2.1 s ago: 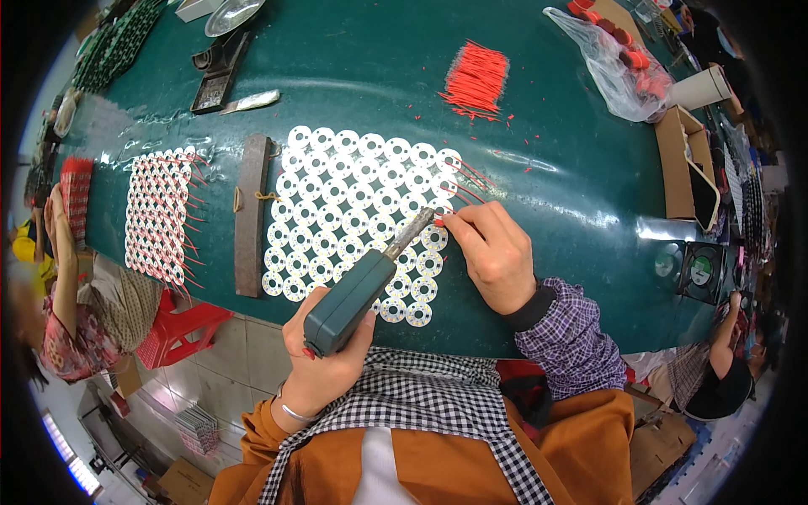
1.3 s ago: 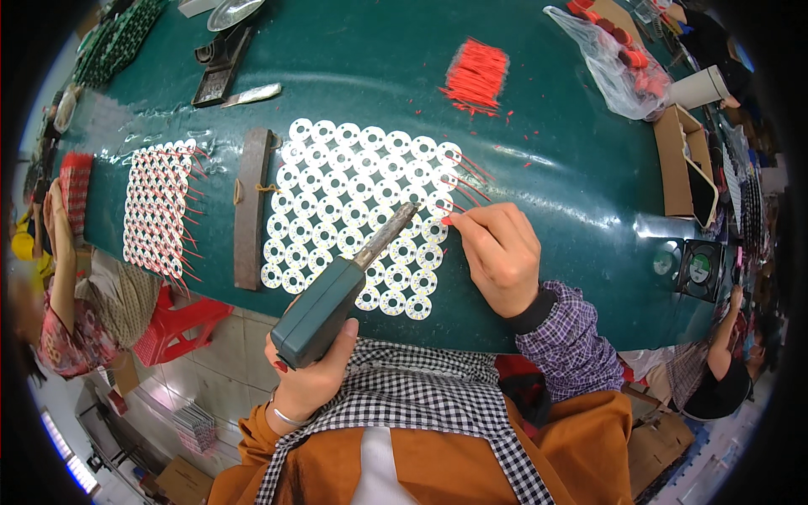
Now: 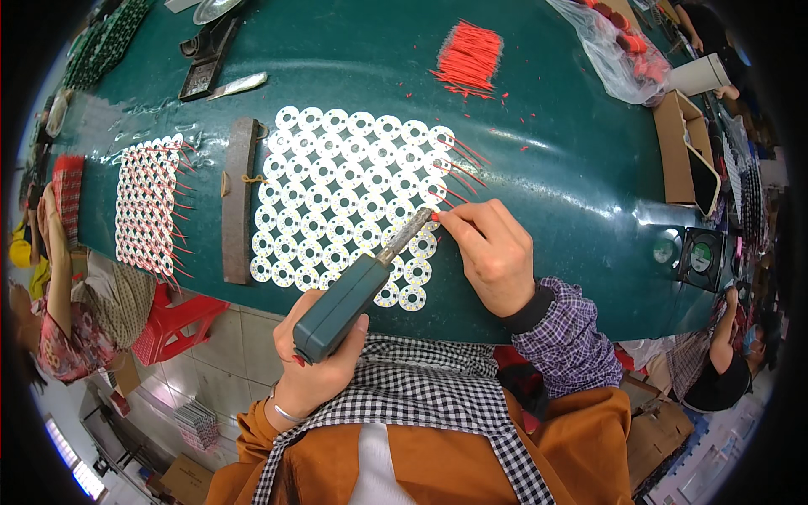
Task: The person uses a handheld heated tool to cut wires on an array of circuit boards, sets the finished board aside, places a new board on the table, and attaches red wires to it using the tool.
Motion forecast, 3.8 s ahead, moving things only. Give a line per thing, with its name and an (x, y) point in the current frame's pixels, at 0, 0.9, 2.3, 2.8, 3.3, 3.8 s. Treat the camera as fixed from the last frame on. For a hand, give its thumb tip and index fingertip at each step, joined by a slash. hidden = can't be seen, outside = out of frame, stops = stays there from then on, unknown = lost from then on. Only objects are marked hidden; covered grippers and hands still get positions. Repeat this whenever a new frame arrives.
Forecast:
dark green soldering gun: (357, 283) (336, 288) (344, 289) (342, 290) (334, 302) (348, 305)
small bunch of red wires: (436, 217) (441, 222) (430, 227) (429, 227) (437, 244) (440, 242)
left hand: (362, 320)/(353, 306) (348, 330)/(338, 306) (352, 329)/(341, 308) (349, 329)/(341, 314) (343, 343)/(331, 319) (352, 344)/(343, 326)
right hand: (457, 231)/(450, 216) (466, 236)/(455, 220) (455, 234)/(443, 221) (454, 237)/(443, 223) (459, 257)/(451, 243) (457, 256)/(453, 243)

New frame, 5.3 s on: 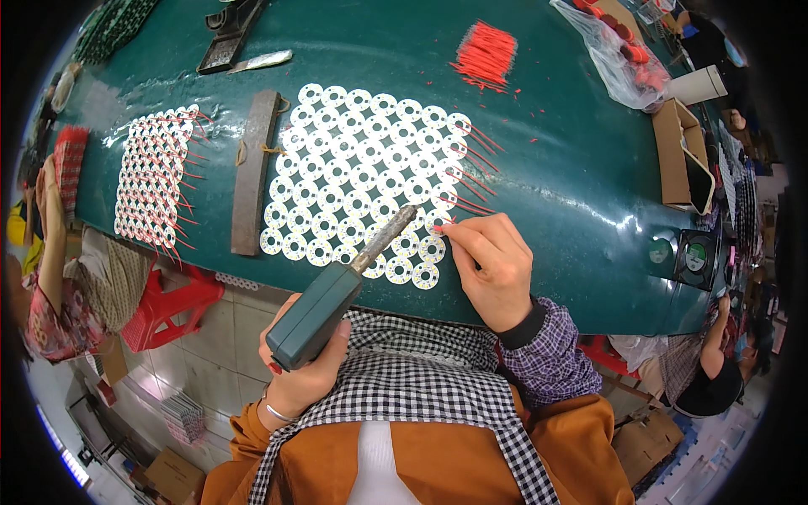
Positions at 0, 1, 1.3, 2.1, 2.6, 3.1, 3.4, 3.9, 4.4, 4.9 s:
dark green soldering gun: (336, 285) (345, 292) (342, 293) (347, 304) (360, 306) (338, 309) (358, 306) (355, 304) (321, 311) (339, 312)
small bunch of red wires: (438, 230) (435, 226) (437, 228) (442, 247) (441, 247) (440, 247) (439, 247) (440, 245) (458, 264) (435, 254)
left hand: (344, 327)/(333, 304) (349, 332)/(342, 316) (349, 336)/(341, 315) (352, 346)/(343, 323) (356, 341)/(350, 325) (345, 348)/(335, 328) (358, 341)/(352, 326) (355, 342)/(349, 327) (334, 346)/(322, 326) (344, 352)/(334, 328)
right hand: (457, 242)/(451, 229) (453, 241)/(448, 228) (453, 239)/(450, 228) (457, 259)/(456, 249) unknown

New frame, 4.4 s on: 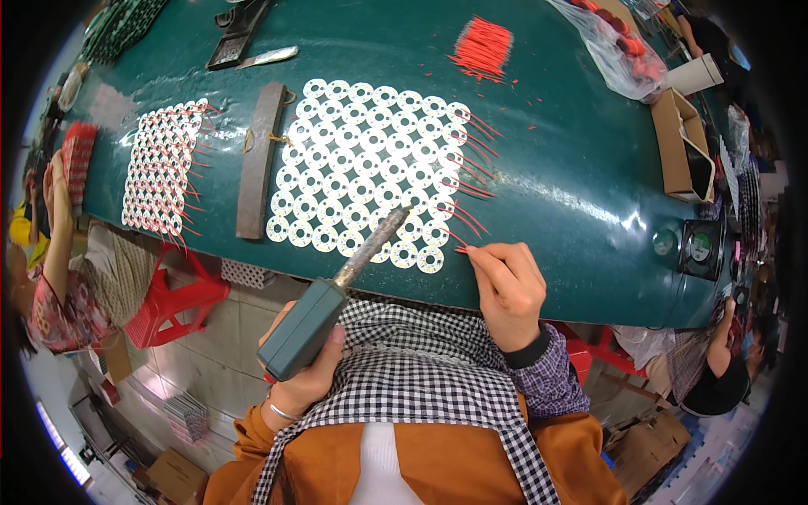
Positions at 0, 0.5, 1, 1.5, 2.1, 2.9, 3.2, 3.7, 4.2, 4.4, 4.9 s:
dark green soldering gun: (324, 298) (342, 299) (356, 298) (344, 307) (353, 313) (342, 322) (344, 323) (350, 320) (330, 326) (340, 325) (352, 324)
small bunch of red wires: (461, 250) (438, 240) (434, 237) (437, 238) (439, 255) (439, 258) (433, 263) stops
left hand: (337, 334)/(325, 313) (346, 339)/(337, 314) (353, 331)/(349, 318) (347, 341)/(338, 325) (354, 347)/(345, 327) (346, 352)/(337, 335) (346, 354)/(337, 337) (350, 353)/(339, 338) (339, 357)/(329, 341) (342, 352)/(333, 335) (348, 353)/(340, 340)
right hand: (476, 263)/(475, 249) (451, 253)/(449, 243) (448, 251)/(446, 238) (451, 250)/(447, 237) (455, 268)/(450, 256) (453, 269)/(448, 258) (446, 275)/(441, 265) stops

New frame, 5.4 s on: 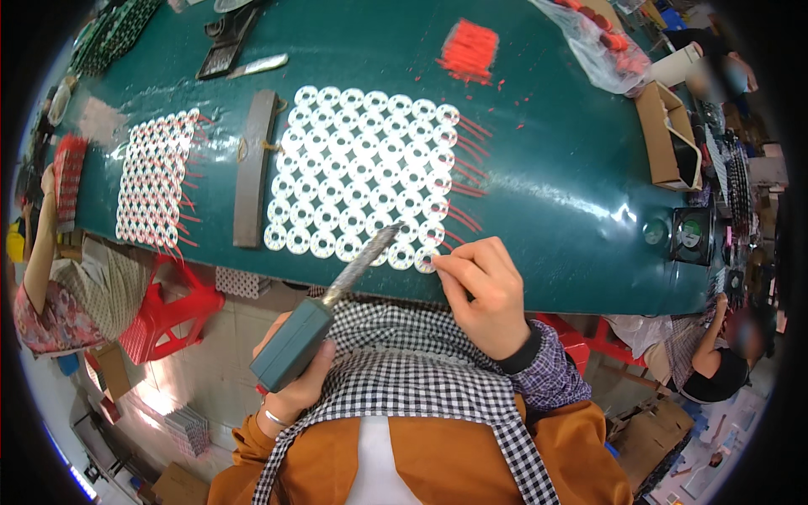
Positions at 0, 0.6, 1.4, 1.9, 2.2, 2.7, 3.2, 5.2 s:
dark green soldering gun: (314, 314) (281, 283) (265, 260) (273, 224) (313, 176) (354, 154) (363, 154) (346, 165)
small bunch of red wires: hidden hidden (464, 62) (468, 58) (433, 117) (434, 125) hidden (429, 126)
left hand: (329, 346)/(316, 325) (297, 315)/(282, 291) (284, 290)/(267, 262) (289, 264)/(273, 236) (330, 227)/(314, 196) (357, 192)/(347, 173) (365, 190)/(354, 177) (351, 199)/(343, 185)
right hand: (446, 267)/(444, 258) (474, 78)/(475, 70) (470, 65)/(472, 58) (478, 66)/(474, 60) (457, 127)/(445, 110) (458, 138)/(446, 117) unknown

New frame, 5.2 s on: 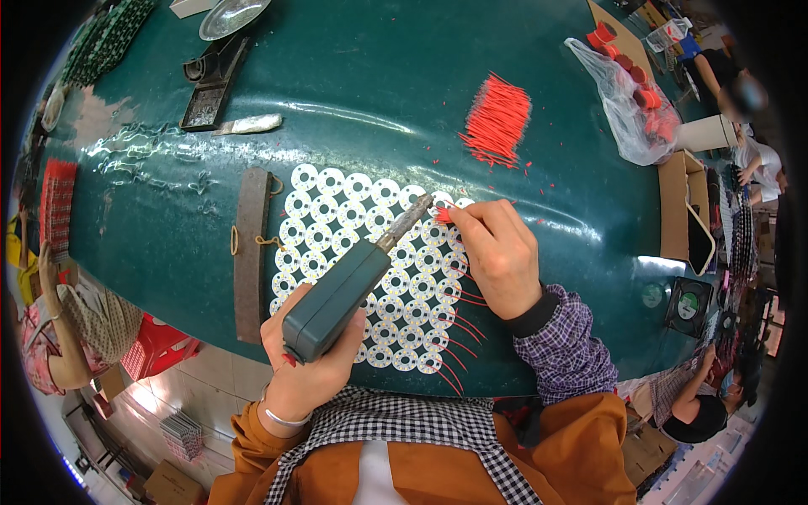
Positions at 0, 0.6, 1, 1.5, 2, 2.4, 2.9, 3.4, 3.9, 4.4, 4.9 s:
dark green soldering gun: (353, 274) (365, 266) (341, 271) (363, 265) (353, 273) (315, 278) (354, 288) (373, 284) (344, 292) (352, 297) (358, 293)
small bunch of red wires: (444, 216) (443, 216) (445, 216) (448, 218) (448, 218) (476, 230) (446, 234) (446, 236) (444, 234) (436, 239) (436, 240)
left hand: (359, 313)/(350, 298) (363, 310)/(354, 299) (354, 317)/(344, 300) (365, 308)/(354, 294) (361, 315)/(349, 300) (335, 327)/(313, 294) (361, 329)/(350, 315) (369, 327)/(358, 317) (354, 335)/(336, 319) (355, 337)/(344, 320) (359, 334)/(350, 320)
right hand: (466, 234)/(458, 213) (466, 234)/(458, 212) (468, 235)/(458, 213) (470, 232)/(461, 214) (470, 234)/(461, 215) (494, 244)/(485, 226) (469, 243)/(461, 230) (470, 243)/(460, 230) (470, 243)/(460, 231) (462, 252)/(451, 235) (464, 254)/(450, 237)

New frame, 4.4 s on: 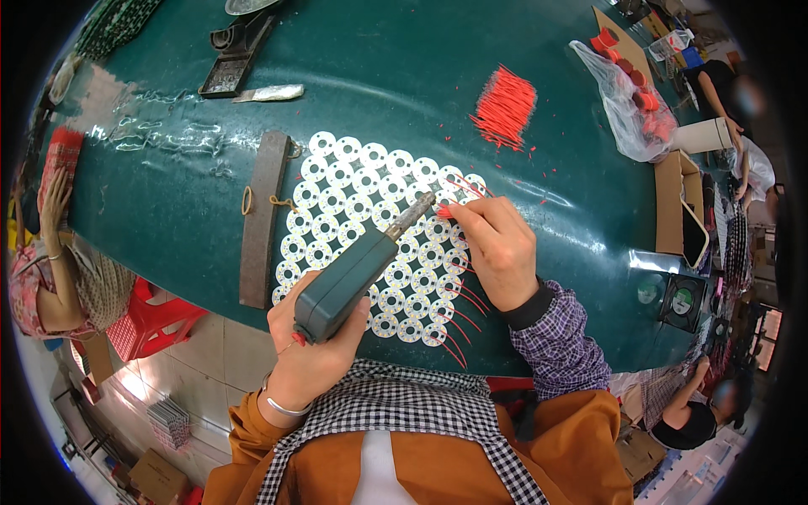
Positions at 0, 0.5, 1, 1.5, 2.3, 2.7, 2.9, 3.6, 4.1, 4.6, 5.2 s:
dark green soldering gun: (362, 261) (368, 259) (362, 255) (396, 255) (370, 257) (372, 257) (358, 261) (355, 277) (370, 278) (350, 288) (345, 287)
small bunch of red wires: (444, 212) (445, 214) (445, 213) (457, 214) (448, 214) (446, 214) (448, 217) (453, 232) (451, 231) (450, 230) (439, 235)
left hand: (363, 302)/(353, 284) (366, 301)/(358, 285) (363, 297)/(351, 283) (387, 298)/(366, 275) (370, 299)/(360, 284) (369, 300)/(359, 286) (365, 303)/(355, 287) (365, 318)/(351, 299) (370, 320)/(362, 304) (359, 327)/(349, 307) (353, 329)/(342, 310)

